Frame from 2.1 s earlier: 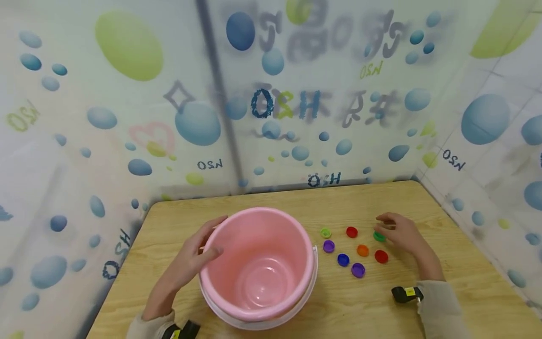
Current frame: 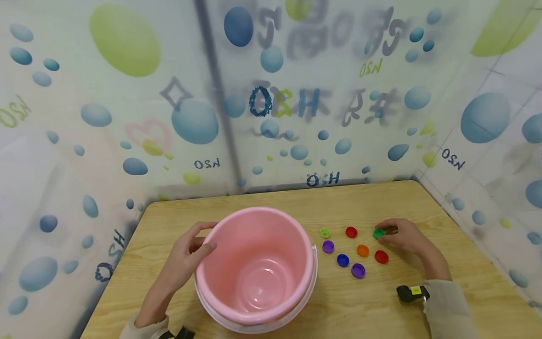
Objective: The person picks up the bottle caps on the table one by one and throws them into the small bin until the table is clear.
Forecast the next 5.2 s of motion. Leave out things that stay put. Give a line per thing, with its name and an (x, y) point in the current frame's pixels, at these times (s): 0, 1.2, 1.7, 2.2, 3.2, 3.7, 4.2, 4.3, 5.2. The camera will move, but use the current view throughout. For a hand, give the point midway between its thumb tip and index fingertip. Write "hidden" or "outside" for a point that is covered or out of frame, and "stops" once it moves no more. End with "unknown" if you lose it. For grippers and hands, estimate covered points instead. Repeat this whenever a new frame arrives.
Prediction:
green bottle cap: (379, 234) (380, 225) (383, 223) (385, 220) (384, 217) (383, 215) (383, 212) (382, 211) (372, 222)
right hand: (373, 235) (373, 225) (376, 222) (377, 219) (378, 216) (375, 215) (375, 212) (375, 212) (365, 223)

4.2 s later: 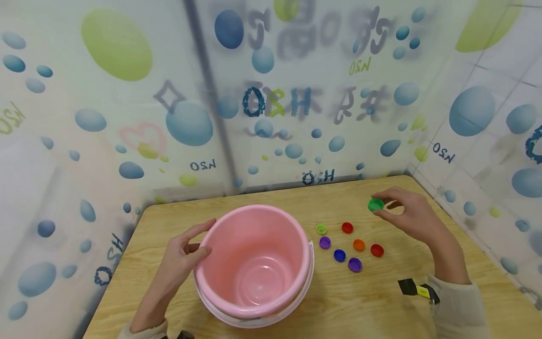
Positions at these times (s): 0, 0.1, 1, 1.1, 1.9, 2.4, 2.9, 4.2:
green bottle cap: (376, 205) (374, 205) (363, 214) (359, 215) (309, 225) (279, 238) (264, 232) (263, 242)
right hand: (369, 206) (368, 206) (358, 216) (354, 218) (302, 231) (271, 245) (255, 238) (254, 240)

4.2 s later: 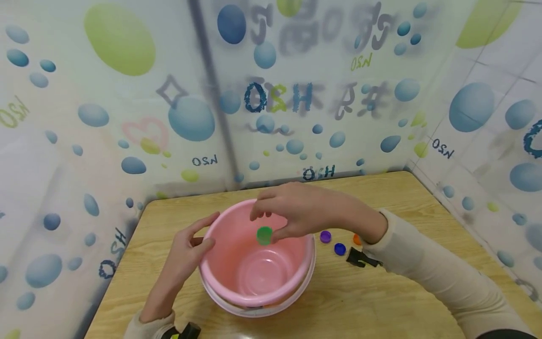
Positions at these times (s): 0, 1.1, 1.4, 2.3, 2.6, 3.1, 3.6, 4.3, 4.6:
green bottle cap: (265, 235) (267, 293) stops
right hand: (257, 232) (292, 222) (314, 216) (358, 214) (362, 215) (367, 218) (366, 223) (370, 230) (371, 232)

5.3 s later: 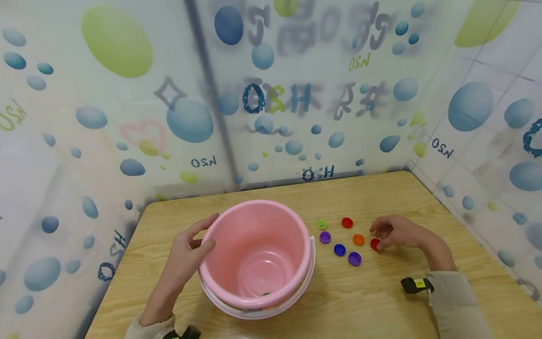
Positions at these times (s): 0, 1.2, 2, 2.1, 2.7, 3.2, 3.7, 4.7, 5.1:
red bottle cap: (376, 245) (374, 240) (375, 239) (375, 239) (376, 234) (376, 229) (376, 225) stops
right hand: (369, 240) (369, 241) (369, 242) (370, 241) (370, 236) (369, 232) (369, 227) stops

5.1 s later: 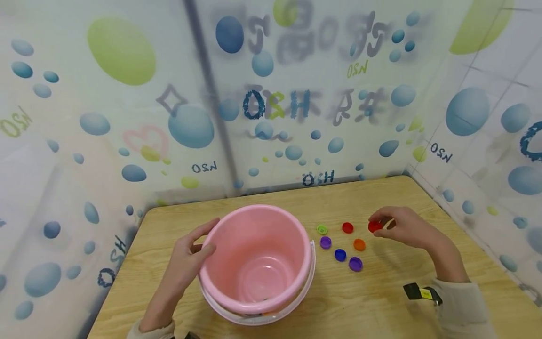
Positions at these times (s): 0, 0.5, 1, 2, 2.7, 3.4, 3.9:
red bottle cap: (374, 226) (373, 226) (372, 226) (373, 224) (372, 223) (368, 222) (364, 221)
right hand: (368, 229) (366, 228) (365, 228) (366, 227) (365, 227) (361, 225) (357, 225)

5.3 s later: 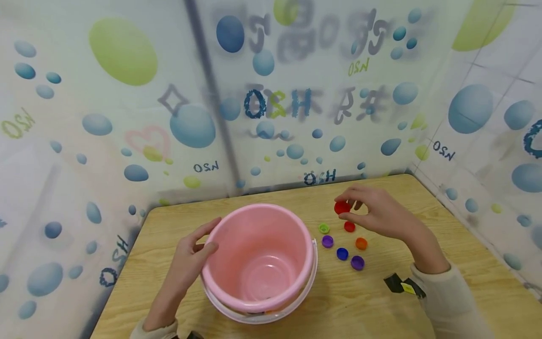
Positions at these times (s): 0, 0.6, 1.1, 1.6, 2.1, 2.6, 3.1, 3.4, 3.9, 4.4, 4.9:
red bottle cap: (342, 208) (312, 196) (286, 195) (265, 201) (251, 203) (249, 202) (257, 237) (261, 293) stops
right hand: (335, 211) (303, 201) (277, 204) (257, 208) (244, 213) (241, 212) (242, 214) (243, 214) (245, 213) (258, 209) (293, 204)

